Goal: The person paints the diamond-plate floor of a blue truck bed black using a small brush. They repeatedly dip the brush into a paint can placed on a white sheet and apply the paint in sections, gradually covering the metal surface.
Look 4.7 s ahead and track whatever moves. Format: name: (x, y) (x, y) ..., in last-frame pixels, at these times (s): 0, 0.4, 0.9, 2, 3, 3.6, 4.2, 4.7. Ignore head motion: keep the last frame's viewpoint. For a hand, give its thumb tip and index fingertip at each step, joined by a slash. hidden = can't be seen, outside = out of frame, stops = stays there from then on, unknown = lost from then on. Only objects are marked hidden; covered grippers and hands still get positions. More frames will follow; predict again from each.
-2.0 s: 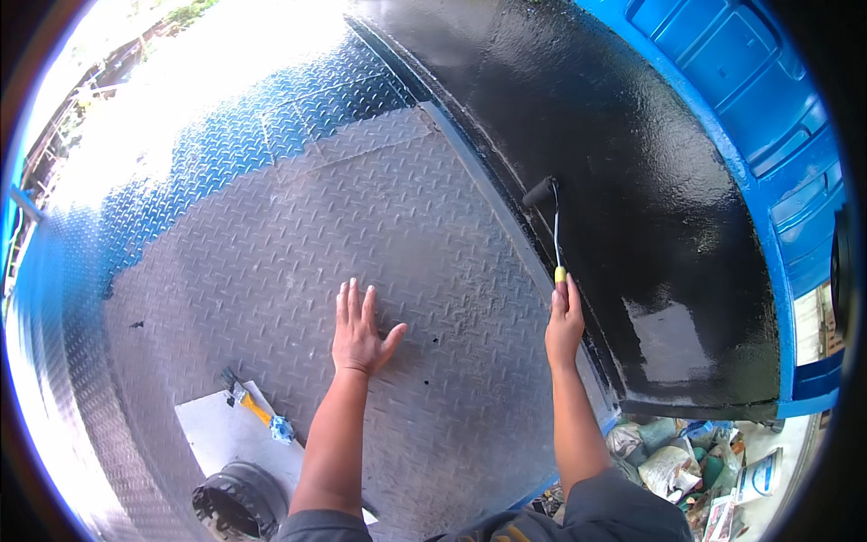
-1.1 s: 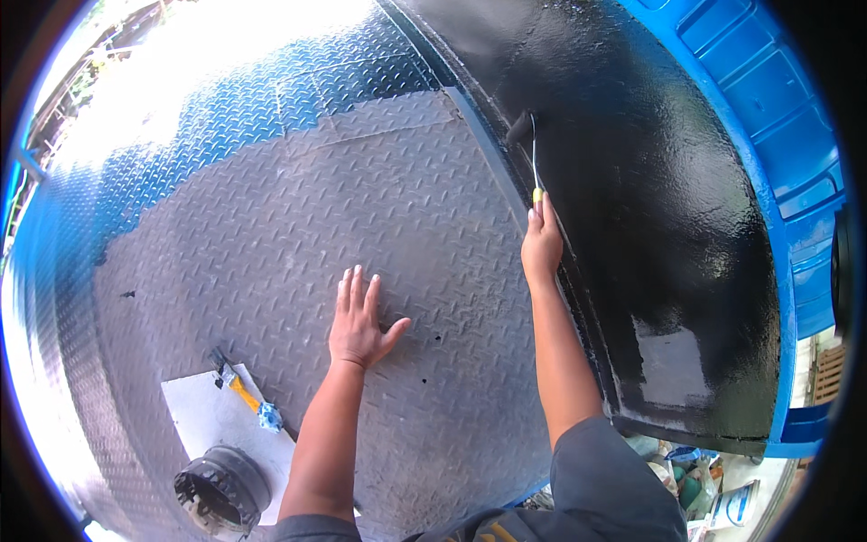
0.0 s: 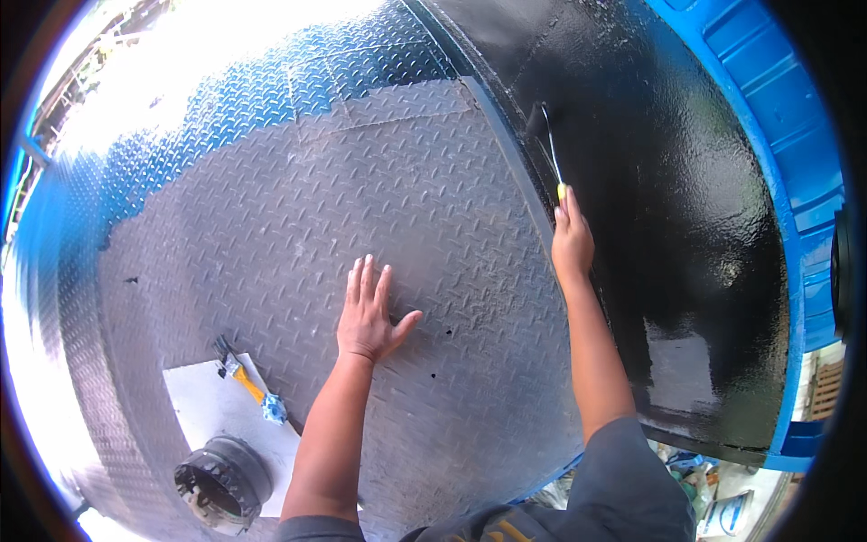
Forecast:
small paint roller with red and yellow handle: (554, 156) (543, 123) (558, 173) (555, 192) (522, 171) (611, 376) (542, 481) outside
left hand: (417, 313)/(385, 267) (428, 312)/(394, 264) (428, 310)/(395, 264) (421, 311)/(390, 266) (401, 313)/(372, 268) (407, 309)/(378, 267) outside/(362, 534) outside/(302, 537)
right hand: (560, 209)/(569, 189) (576, 166)/(568, 143) (601, 212)/(586, 188) (579, 237)/(576, 213) (532, 215)/(532, 193) (606, 429)/(630, 407) (536, 530)/(538, 505) outside

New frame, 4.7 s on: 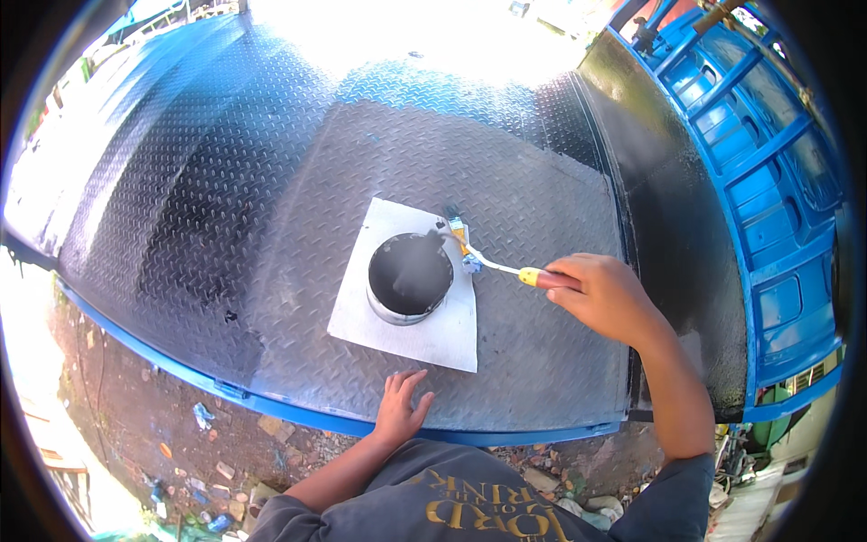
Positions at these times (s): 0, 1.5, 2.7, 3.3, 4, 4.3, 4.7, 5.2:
small paint roller with red and yellow handle: (499, 267) (435, 274) (459, 317) (435, 318) (640, 320) (635, 287) (625, 220) (626, 225)
left hand: (431, 397)/(423, 371) (413, 368)/(401, 346) (422, 379)/(415, 362) (436, 404)/(434, 392) (540, 293)/(535, 278) (523, 264)/(514, 239) (527, 277)/(514, 247) (527, 275)/(515, 245)
right hand: (556, 293)/(551, 273) (461, 274)/(469, 275) (512, 346)/(500, 348) (489, 353)/(472, 359) (643, 347)/(646, 342) (638, 310)/(639, 305) (626, 238)/(627, 235) (629, 241)/(629, 240)

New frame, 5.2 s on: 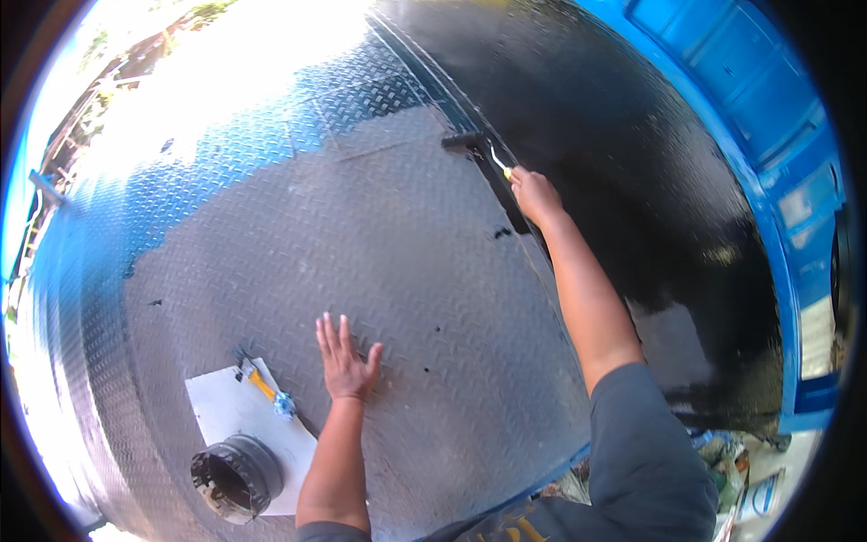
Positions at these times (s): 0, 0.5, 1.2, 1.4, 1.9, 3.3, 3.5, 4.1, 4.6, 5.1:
small paint roller with red and yellow handle: (497, 161) (608, 389) (567, 277) (523, 199) (465, 104) (609, 395) (603, 384) (572, 300) (610, 396) (566, 275)
left hand: (378, 345)/(341, 318) (376, 334)/(343, 308) (376, 338)/(344, 313) (379, 343)/(344, 316) (384, 351)/(349, 322) (372, 329)/(342, 305) (370, 329)/(340, 304) (362, 328)/(334, 302) (364, 331)/(336, 305) (369, 338)/(338, 311)
right hand: (514, 184)/(514, 179) (626, 433)/(627, 419) (591, 313)/(589, 302) (545, 227)/(544, 218) (477, 114)/(476, 115) (615, 449)/(628, 428) (608, 431)/(620, 411) (564, 352)/(571, 341) (605, 444)/(618, 423) (573, 324)/(583, 304)

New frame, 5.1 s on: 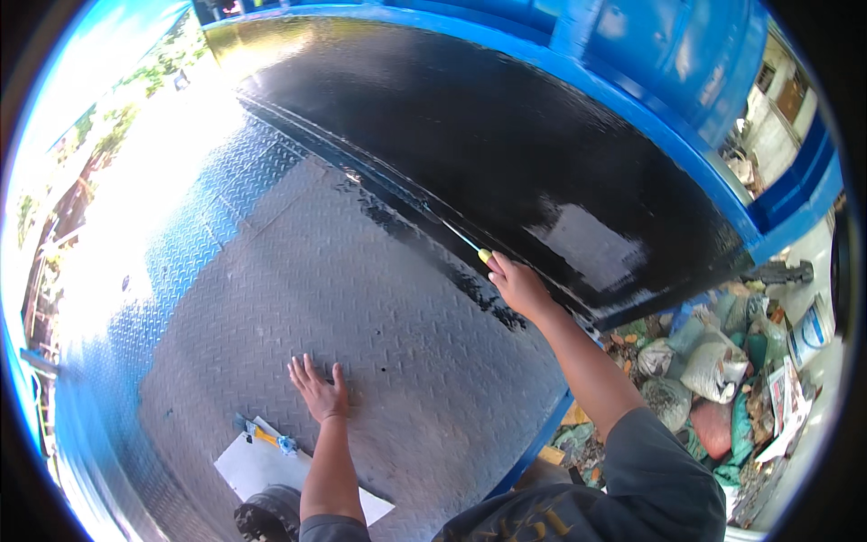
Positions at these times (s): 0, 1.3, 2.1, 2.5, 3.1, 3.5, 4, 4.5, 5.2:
small paint roller with red and yellow handle: (465, 238) (408, 197) (566, 340) (477, 268) (342, 169) (457, 255) (405, 191) (382, 182) (403, 195)
right hand: (492, 276)/(496, 255) (429, 223)/(435, 216) (600, 375)/(595, 355) (515, 295)/(507, 279) (368, 183)/(368, 178) (495, 279)/(490, 264) (434, 190)/(436, 188) (389, 168)/(386, 158) (411, 177)/(409, 167)

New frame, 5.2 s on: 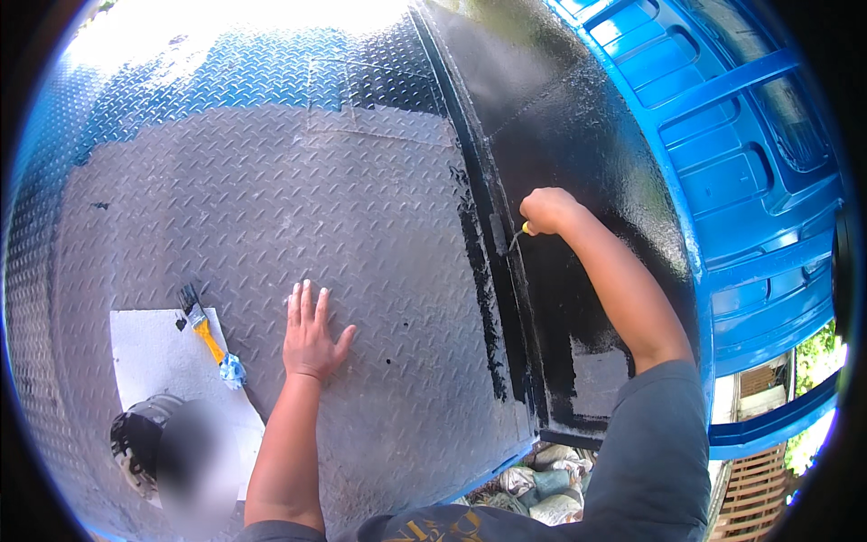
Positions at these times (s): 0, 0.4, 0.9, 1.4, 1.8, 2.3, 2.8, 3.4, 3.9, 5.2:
small paint roller with red and yellow handle: (516, 236) (520, 253) (523, 265) (529, 287) (539, 274) (530, 255) (526, 239) (533, 195) (521, 173) (544, 184)
right hand: (537, 232)/(539, 222) (542, 247)/(543, 242) (544, 266)/(546, 265) (551, 285)/(554, 283) (557, 266)/(565, 259) (552, 245)/(559, 236) (545, 231)/(552, 220) (559, 177)/(564, 171) (544, 155)/(550, 152) (568, 171)/(577, 167)

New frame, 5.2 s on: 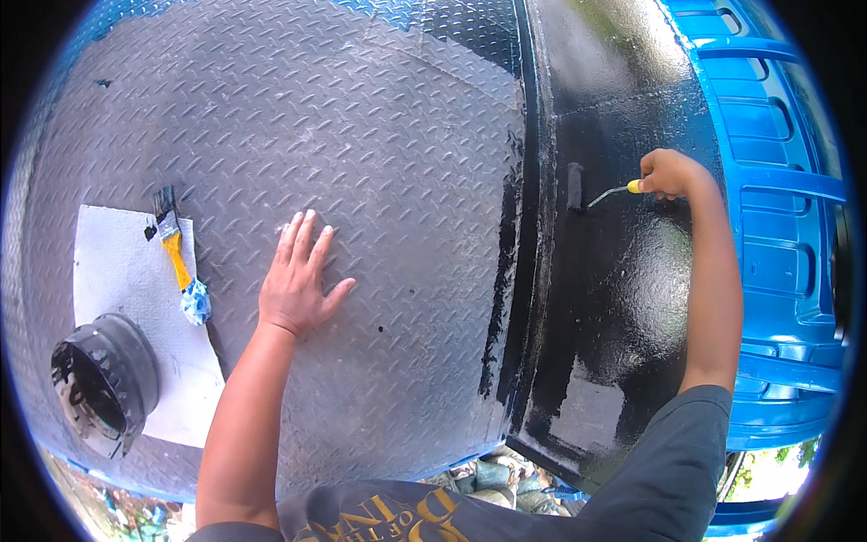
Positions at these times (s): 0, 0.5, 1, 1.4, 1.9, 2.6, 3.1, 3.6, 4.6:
small paint roller with red and yellow handle: (608, 191) (595, 199) (578, 146) (580, 142) (577, 223) (473, 461) (491, 419) (487, 446) (498, 451)
right hand: (639, 189)/(648, 189) (628, 197)/(634, 193) (610, 142)/(614, 140) (608, 139)/(614, 137) (601, 232)/(613, 231) (472, 495)/(479, 484) (494, 452)/(491, 446) (492, 478)/(490, 470) (483, 484)/(477, 479)

